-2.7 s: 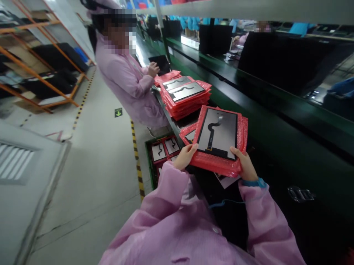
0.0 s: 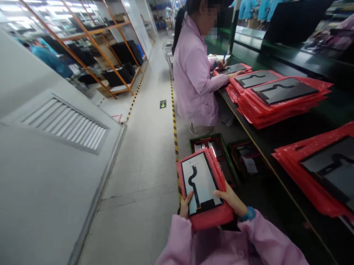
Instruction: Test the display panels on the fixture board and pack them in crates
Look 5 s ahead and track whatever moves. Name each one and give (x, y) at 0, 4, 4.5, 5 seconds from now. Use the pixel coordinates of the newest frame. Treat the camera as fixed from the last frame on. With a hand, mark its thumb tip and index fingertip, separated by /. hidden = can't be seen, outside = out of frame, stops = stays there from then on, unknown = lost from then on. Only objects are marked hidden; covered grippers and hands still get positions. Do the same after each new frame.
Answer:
stack of display panels in red bubble sleeves: (329, 169) (329, 169) (329, 169) (315, 171)
right hand: (211, 192)/(210, 176) (202, 170)/(204, 168) (258, 176)/(272, 172) (307, 185)/(350, 195)

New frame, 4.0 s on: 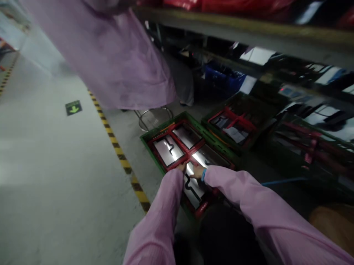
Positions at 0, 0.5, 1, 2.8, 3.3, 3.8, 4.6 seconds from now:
stack of display panels in red bubble sleeves: (196, 190) (200, 200) stops
stack of display panels in red bubble sleeves: hidden hidden outside outside outside hidden (182, 183)

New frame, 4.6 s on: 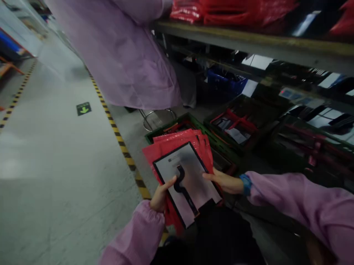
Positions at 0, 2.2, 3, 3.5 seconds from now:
stack of display panels in red bubble sleeves: (184, 179) (175, 152) stops
left hand: (177, 175)/(178, 170) (166, 142)/(163, 140) (170, 142)/(165, 140) (167, 140)/(163, 138)
right hand: (202, 173)/(197, 165) (186, 165)/(182, 151) (185, 158)/(183, 151) (183, 165)/(180, 149)

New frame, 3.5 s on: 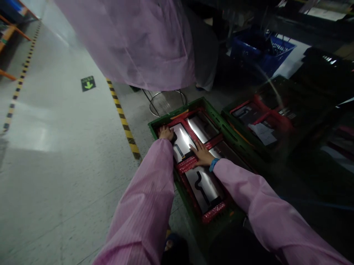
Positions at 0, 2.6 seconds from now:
stack of display panels in red bubble sleeves: (182, 143) (173, 152)
left hand: (174, 130)/(170, 127) (201, 135)/(200, 128)

